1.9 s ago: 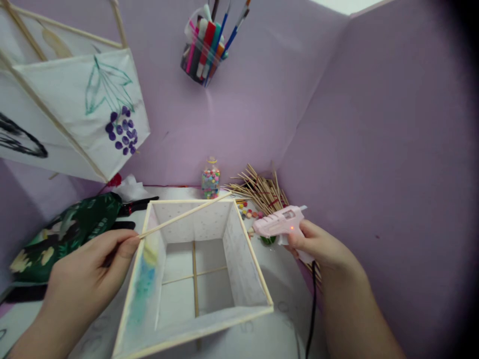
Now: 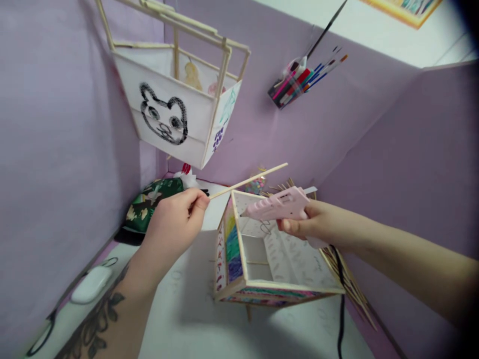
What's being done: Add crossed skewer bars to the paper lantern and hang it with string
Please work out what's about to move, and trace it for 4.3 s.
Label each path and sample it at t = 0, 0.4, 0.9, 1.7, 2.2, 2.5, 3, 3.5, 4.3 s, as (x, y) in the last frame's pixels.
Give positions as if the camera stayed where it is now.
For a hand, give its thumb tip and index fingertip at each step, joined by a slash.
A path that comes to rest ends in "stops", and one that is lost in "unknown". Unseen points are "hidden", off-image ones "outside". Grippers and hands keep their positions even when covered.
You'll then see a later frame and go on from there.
pink hot glue gun: (284, 205) (277, 208) (278, 207) (280, 206) (290, 198) (283, 198) (281, 204) (272, 203) (275, 213)
right hand: (276, 224)/(279, 227) (271, 231)/(268, 222) (270, 230)/(266, 222) (273, 228)/(265, 219) (281, 218)/(274, 212) (275, 217)/(270, 214) (275, 226)/(265, 218) (268, 223)/(259, 214) (273, 233)/(264, 224)

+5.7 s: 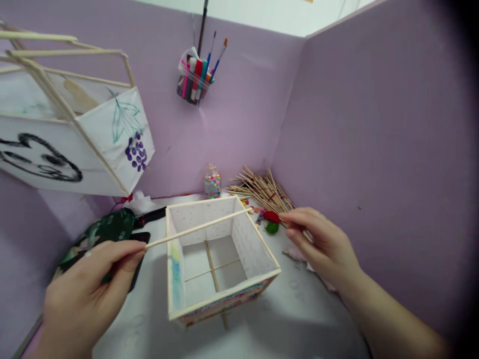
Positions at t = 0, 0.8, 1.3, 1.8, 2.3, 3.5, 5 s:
wooden skewer: (198, 228) (209, 225) (211, 223) (205, 226) (209, 229) stops
left hand: (137, 252)/(139, 245) (138, 247)/(143, 239) (149, 243)/(152, 242) (150, 246)/(151, 244) (151, 245)/(150, 243) (151, 249)/(152, 246) (175, 272)/(163, 247)
right hand: (289, 232)/(279, 221) (262, 208)/(262, 216) (257, 205)/(259, 210) (256, 205)/(258, 211) (257, 211)/(264, 218) (254, 213)/(265, 222) (258, 215)/(259, 218)

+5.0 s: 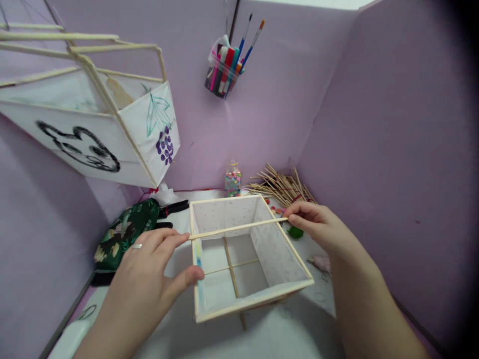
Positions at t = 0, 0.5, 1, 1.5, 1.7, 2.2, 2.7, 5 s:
left hand: (201, 266)/(188, 239) (190, 255)/(183, 229) (196, 259)/(190, 234) (190, 259)/(185, 229) (193, 276)/(188, 229) (174, 246)/(182, 241) (173, 246)/(183, 241) (180, 240)/(180, 226)
right hand: (286, 216)/(286, 220) (286, 216)/(284, 218) (286, 215)/(285, 216) (287, 219)/(281, 210) (302, 276)/(284, 207) (307, 296)/(286, 218) (310, 304)/(283, 222) unknown

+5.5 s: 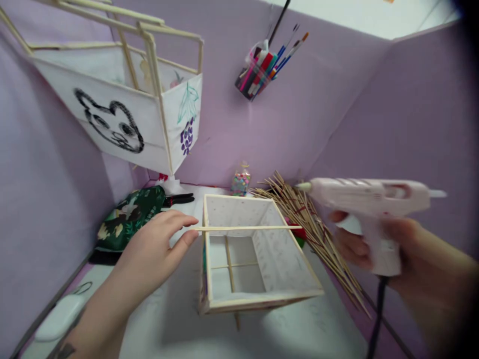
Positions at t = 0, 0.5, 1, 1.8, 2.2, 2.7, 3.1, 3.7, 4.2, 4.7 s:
pink hot glue gun: (372, 202) (246, 211) (246, 214) (246, 214) (246, 215) (246, 216) (247, 218) (249, 222) (250, 230) (258, 242)
wooden skewer: (245, 228) (230, 229) (229, 231) (230, 232) (213, 232) (210, 232) (204, 232) (204, 232) (206, 232) (235, 230)
left hand: (195, 230)/(196, 225) (193, 230)/(195, 236) stops
right hand: (379, 216)/(332, 221) (240, 231)/(249, 239) (237, 233)/(255, 242) (238, 235)/(262, 243) (237, 239)/(260, 244) (239, 237)/(255, 244) (240, 242)/(255, 244) (242, 247)/(260, 252) (243, 257)/(248, 254) (256, 267)/(265, 263)

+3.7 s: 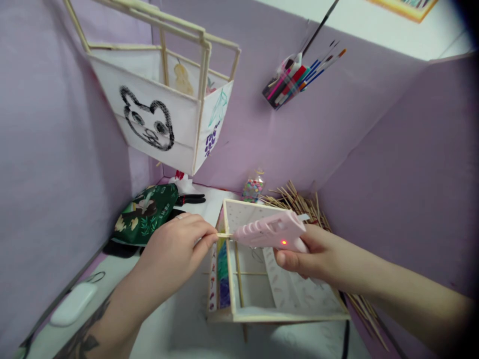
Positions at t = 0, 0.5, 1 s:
pink hot glue gun: (274, 230) (275, 239) (283, 253)
wooden skewer: (227, 235) (229, 236) (258, 237)
right hand: (271, 257)/(283, 264) (270, 267)/(272, 264) (282, 278)/(291, 275)

